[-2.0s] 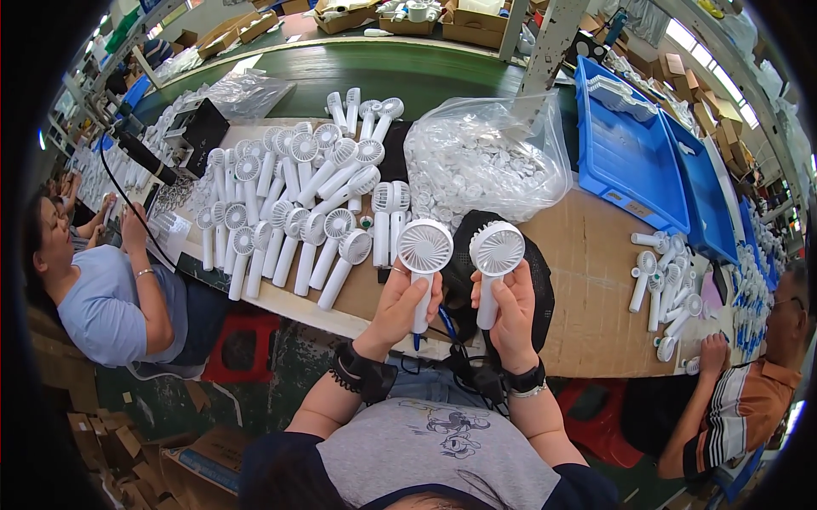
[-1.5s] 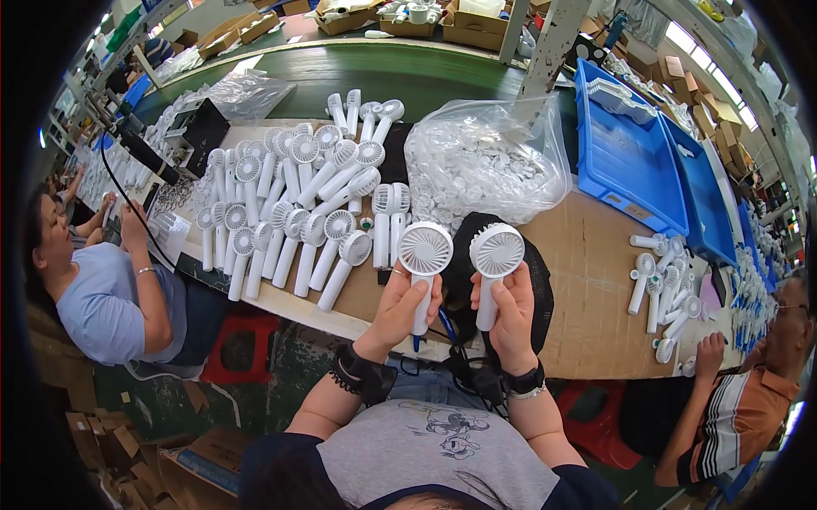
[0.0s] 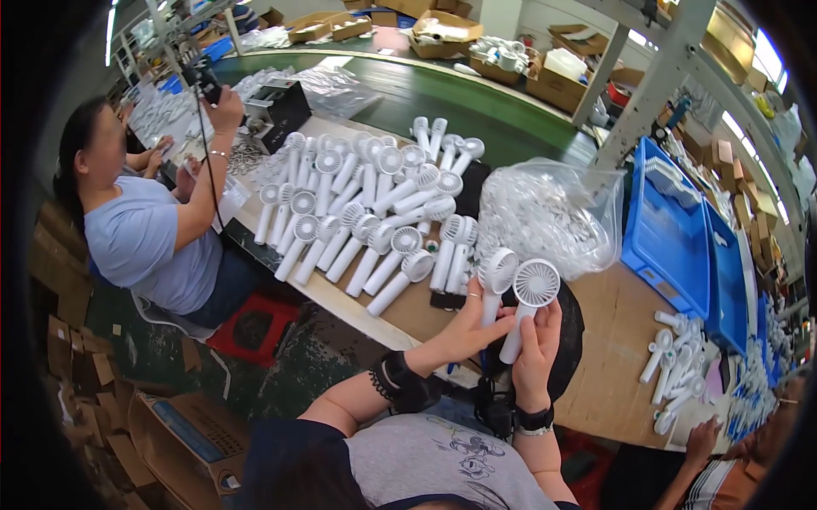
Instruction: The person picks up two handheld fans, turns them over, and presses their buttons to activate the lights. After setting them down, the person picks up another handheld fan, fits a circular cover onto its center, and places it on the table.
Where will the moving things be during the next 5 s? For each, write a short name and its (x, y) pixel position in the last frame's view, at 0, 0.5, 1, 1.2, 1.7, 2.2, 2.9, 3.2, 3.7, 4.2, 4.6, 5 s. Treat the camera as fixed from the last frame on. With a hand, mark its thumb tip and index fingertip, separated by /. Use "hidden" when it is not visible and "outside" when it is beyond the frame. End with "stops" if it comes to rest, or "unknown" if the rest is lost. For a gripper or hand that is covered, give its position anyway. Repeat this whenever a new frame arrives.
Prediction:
white handheld fan: (494, 287) (470, 277) (406, 74) (378, 92) (411, 114) (393, 130) stops
white handheld fan: (529, 306) (483, 277) (419, 73) (391, 92) (423, 116) (416, 126) stops
white handheld fan: (664, 372) (664, 372) (664, 372) (664, 372) (664, 372) (664, 372) (638, 297) (624, 293) (577, 294) (534, 281) (531, 283) (525, 291)
white handheld fan: (656, 353) (656, 353) (656, 353) (656, 353) (656, 353) (656, 353) (633, 307) (625, 301) (594, 349) (586, 318) (571, 311) (565, 311)
left hand: (511, 315)/(500, 274) (491, 306)/(466, 249) (409, 89)/(392, 75) (394, 111)/(380, 104) (413, 134)/(394, 130) (380, 114)/(378, 105) (438, 152)/(450, 123) (470, 245)/(490, 205) (552, 325)/(561, 296) (507, 283)/(520, 271) (498, 286)/(512, 275) (497, 295)/(504, 280)
right hand: (528, 317)/(541, 288) (505, 303)/(504, 264) (572, 326)/(552, 296) (586, 336)/(569, 310) (584, 339)/(576, 322) (596, 340)/(601, 322) (613, 326)/(624, 317) (609, 318)/(619, 311) (561, 337)/(576, 327) (566, 321)/(549, 306) (551, 319)/(544, 294) (540, 320)/(552, 291)

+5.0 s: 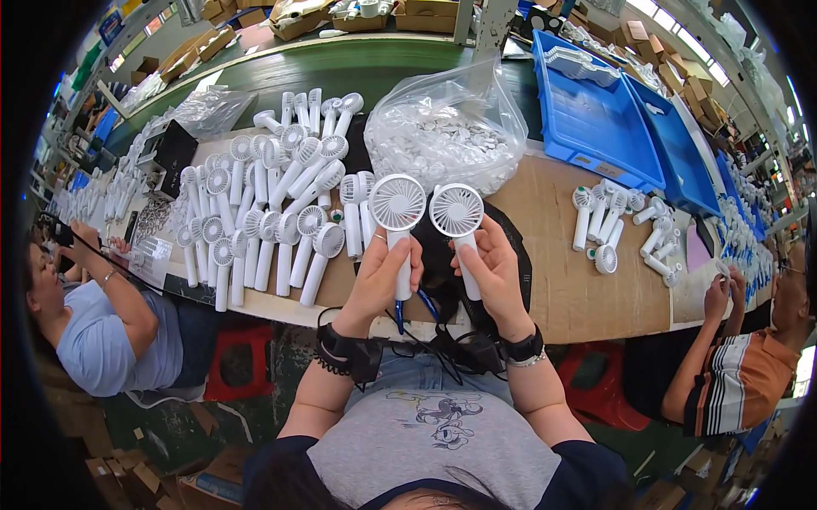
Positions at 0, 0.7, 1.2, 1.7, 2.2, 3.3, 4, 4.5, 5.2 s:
left hand: (407, 240)/(412, 222) (411, 248)/(417, 227) (411, 250)/(417, 227) (409, 247)/(417, 228) (407, 248)/(415, 240) (416, 250)/(423, 255) (403, 251)/(412, 238) stops
right hand: (465, 249)/(470, 214) (473, 246)/(476, 213) stops

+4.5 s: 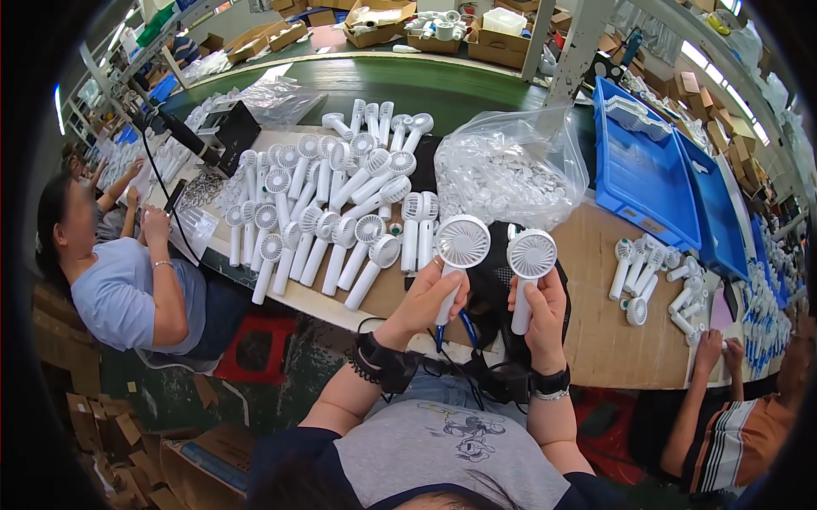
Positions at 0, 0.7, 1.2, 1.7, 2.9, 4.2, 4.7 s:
white handheld fan: (457, 263) (459, 267) hidden hidden (464, 267) (475, 257) (406, 201)
white handheld fan: (528, 276) (527, 275) (526, 277) (524, 277) (521, 278) (512, 261) (444, 202)

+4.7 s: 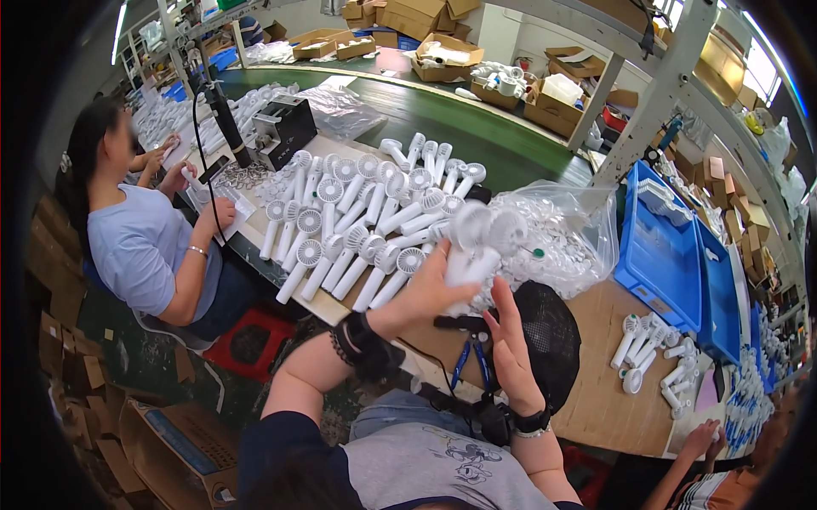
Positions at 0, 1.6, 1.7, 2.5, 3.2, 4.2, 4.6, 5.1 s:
white handheld fan: (396, 154) (396, 154) (396, 154) (400, 152) (416, 111) (486, 241) (514, 329) (531, 359)
white handheld fan: (465, 245) hidden hidden (373, 141) stops
white handheld fan: (493, 252) (387, 137) (386, 137) stops
left hand: (476, 285)/(465, 235) (383, 150)/(372, 143) (385, 149)/(375, 143) (403, 170)/(390, 167) (411, 119)/(412, 122) (467, 277)/(476, 252) (524, 350)/(530, 319) (529, 360)/(540, 347)

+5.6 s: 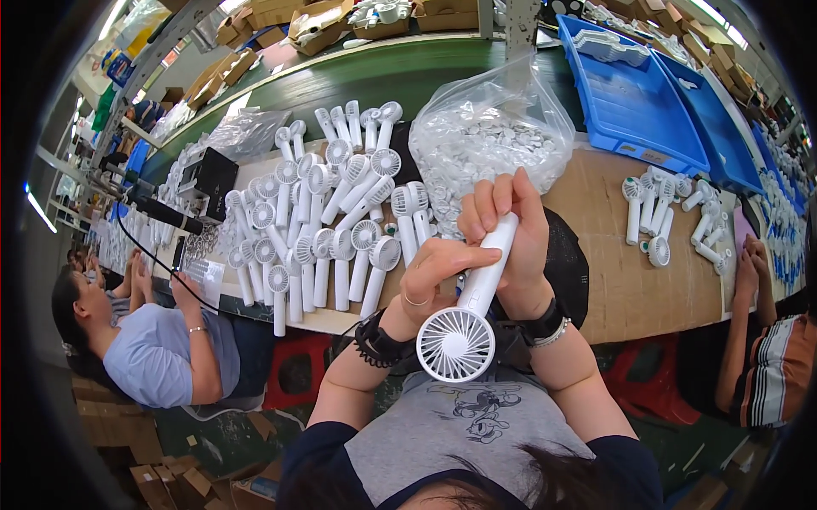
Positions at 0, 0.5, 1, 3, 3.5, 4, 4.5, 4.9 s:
white handheld fan: (475, 300) (432, 282) (308, 117) (312, 141) stops
left hand: (501, 294)/(479, 256) (472, 274)/(452, 224) (316, 126)/(319, 130) (305, 314)/(279, 303) (305, 295)/(278, 285) (300, 277)/(273, 268) (266, 237)/(247, 233) (275, 220)/(247, 213)
right hand: (521, 171)/(508, 214) (479, 204)/(458, 221) (493, 249)/(490, 211) (556, 242)/(544, 233) (552, 242)/(541, 233) (551, 243)/(540, 233) stops

